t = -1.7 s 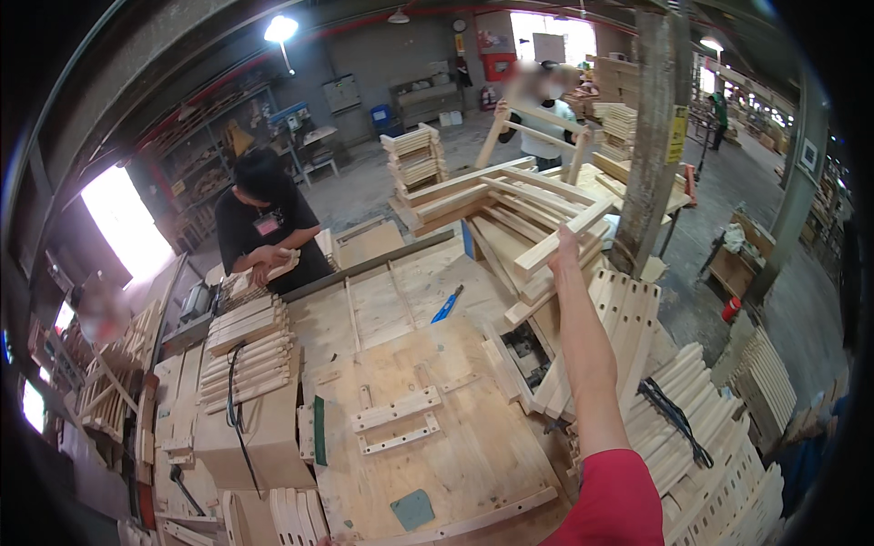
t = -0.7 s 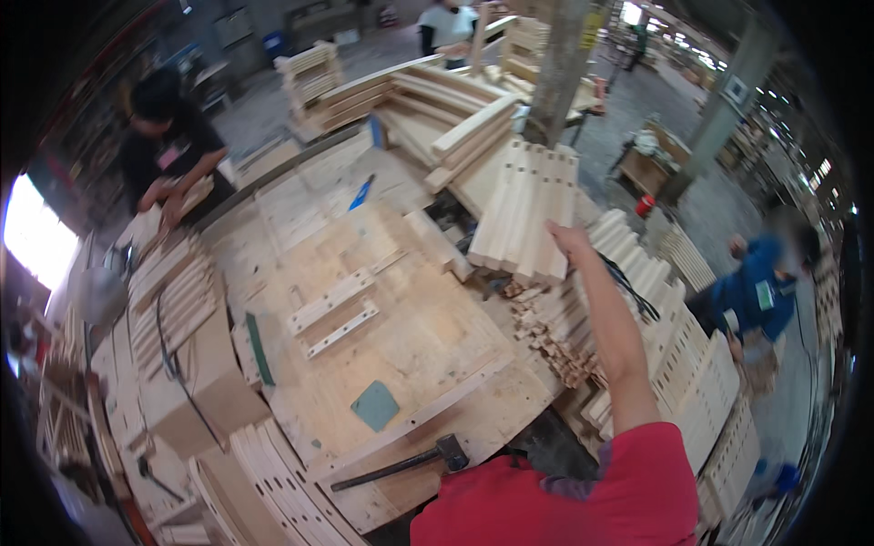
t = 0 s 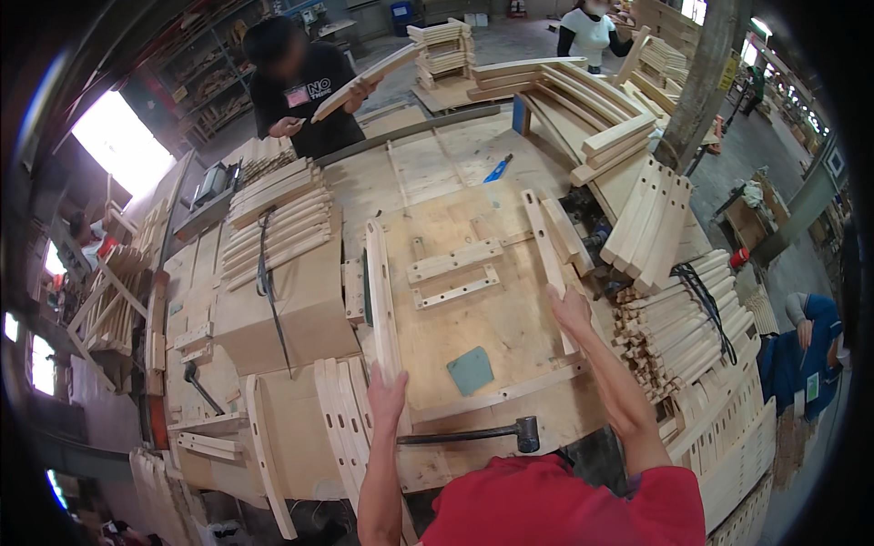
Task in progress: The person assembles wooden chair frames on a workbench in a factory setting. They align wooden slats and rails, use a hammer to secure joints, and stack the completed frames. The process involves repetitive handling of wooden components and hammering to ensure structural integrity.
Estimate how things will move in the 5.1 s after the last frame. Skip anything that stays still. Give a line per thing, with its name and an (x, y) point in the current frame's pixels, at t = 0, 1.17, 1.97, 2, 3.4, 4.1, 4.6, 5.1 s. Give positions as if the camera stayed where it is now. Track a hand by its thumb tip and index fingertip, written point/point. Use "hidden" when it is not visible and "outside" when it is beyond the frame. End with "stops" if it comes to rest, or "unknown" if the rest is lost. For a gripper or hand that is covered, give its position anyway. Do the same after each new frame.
thin wooden slat: hidden (687, 332) (516, 328) (505, 328) (472, 297) (464, 285) stops
left hand: (405, 373)/(378, 358) (384, 360)/(358, 346) (391, 365)/(365, 352) (392, 366)/(366, 353) (395, 380)/(366, 366) (392, 373)/(364, 358) (393, 379)/(367, 361) (396, 387)/(367, 367)
right hand: (547, 295)/(566, 287) (649, 335)/(660, 337) (534, 351)/(534, 329) (524, 348)/(522, 327) (407, 323)/(405, 315) (562, 299)/(582, 276) (413, 311)/(409, 298) (408, 267)/(407, 258)

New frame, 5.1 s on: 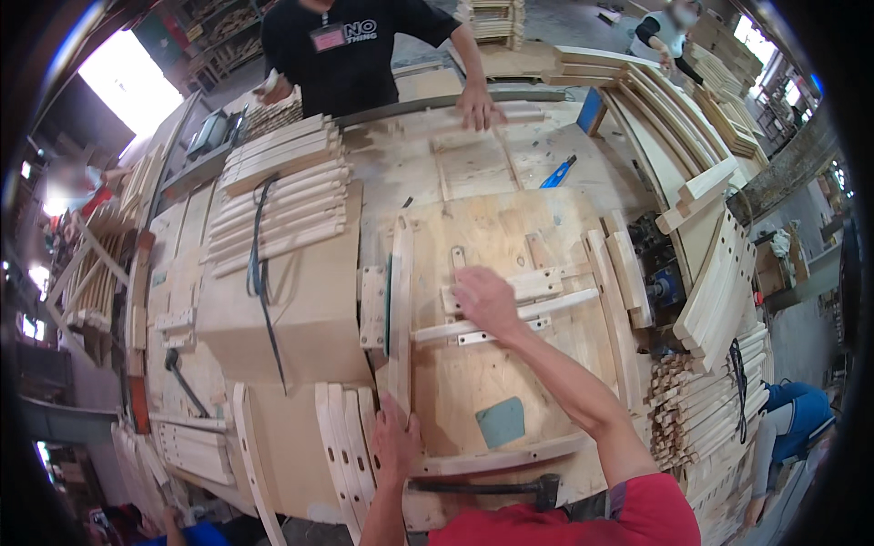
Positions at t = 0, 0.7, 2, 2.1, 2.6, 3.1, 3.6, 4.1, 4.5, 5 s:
wide wooden slat: (464, 134) (480, 161) (511, 259) stops
left hand: (414, 418)/(383, 393) (419, 429)/(399, 417) (420, 422)/(391, 396) (421, 421)/(392, 397) (438, 390)/(409, 365) (494, 256)/(487, 247) (497, 253)/(489, 256) (497, 256)/(488, 260) (499, 257)/(489, 261) (532, 262)/(523, 253)
right hand: (455, 290)/(454, 278) (491, 165)/(486, 155) (515, 277)/(498, 248) (512, 276)/(498, 246) (509, 280)/(496, 250) (536, 288)/(558, 264) (617, 357)/(636, 344) (611, 367)/(632, 352) stops

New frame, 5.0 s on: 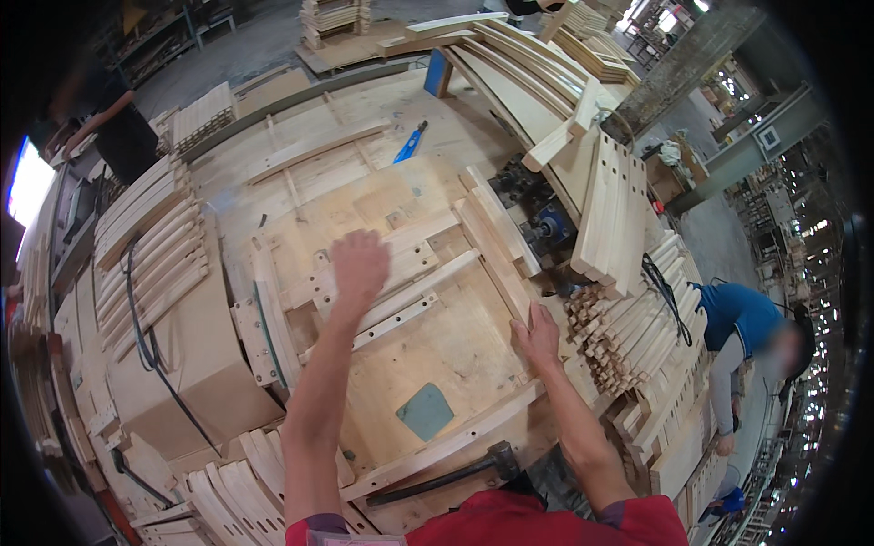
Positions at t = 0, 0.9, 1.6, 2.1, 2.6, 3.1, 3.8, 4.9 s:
curved slotted wooden rail: (504, 273) (500, 273) (500, 272) (496, 274) (491, 275) (481, 273) (493, 281) (493, 281)
thin wooden slat: (406, 298) (392, 313) (390, 310) (385, 312) (381, 316) (374, 320) (384, 311) (384, 311)
wide wooden slat: (378, 250) (372, 258) (372, 258) (372, 258) (372, 258) (372, 258) (372, 260) (364, 262)
left hand: (393, 243)/(382, 237) (469, 279)/(464, 269) (471, 276)/(462, 266) (468, 275)/(461, 267) (469, 275)/(460, 269) (462, 287)/(459, 267) (333, 417)/(307, 411) (334, 427)/(307, 418)
right hand: (516, 322)/(532, 298) (516, 320)/(532, 299) (516, 322)/(531, 300) (512, 326)/(526, 304) (507, 330)/(524, 306) (504, 320)/(525, 295) (345, 271)/(356, 247) (339, 274)/(347, 253)

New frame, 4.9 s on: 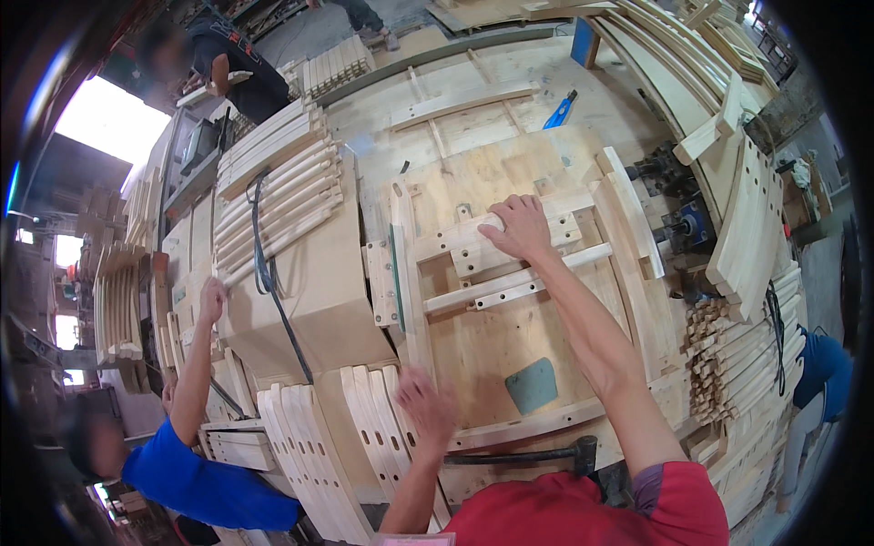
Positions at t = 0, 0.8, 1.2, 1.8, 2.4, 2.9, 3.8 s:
curved slotted wooden rail: (628, 266) (628, 266) (628, 266) (628, 266) (628, 266) (628, 266) (632, 248)
thin wooden slat: (516, 278) (516, 278) (516, 278) (516, 278) (516, 278) (516, 278) (526, 258)
wide wooden slat: (505, 221) (497, 217) (499, 218) (501, 223) (523, 218) (516, 213) (510, 207)
black rubber mallet: (535, 456) (468, 403) (363, 291) (255, 178) (353, 191) (453, 326) (526, 452)
left hand: (440, 377)/(417, 363) (478, 434)/(461, 432) (374, 321)/(383, 320) (317, 205)/(319, 224) (372, 220)/(375, 232) (438, 361)/(442, 376) (445, 382)/(416, 379)
right hand: (481, 228)/(492, 209) (487, 276)/(488, 203) (487, 273)/(494, 206) (490, 277)/(496, 210) (507, 282)/(514, 217) (511, 279)/(534, 225) (636, 325)/(652, 302)

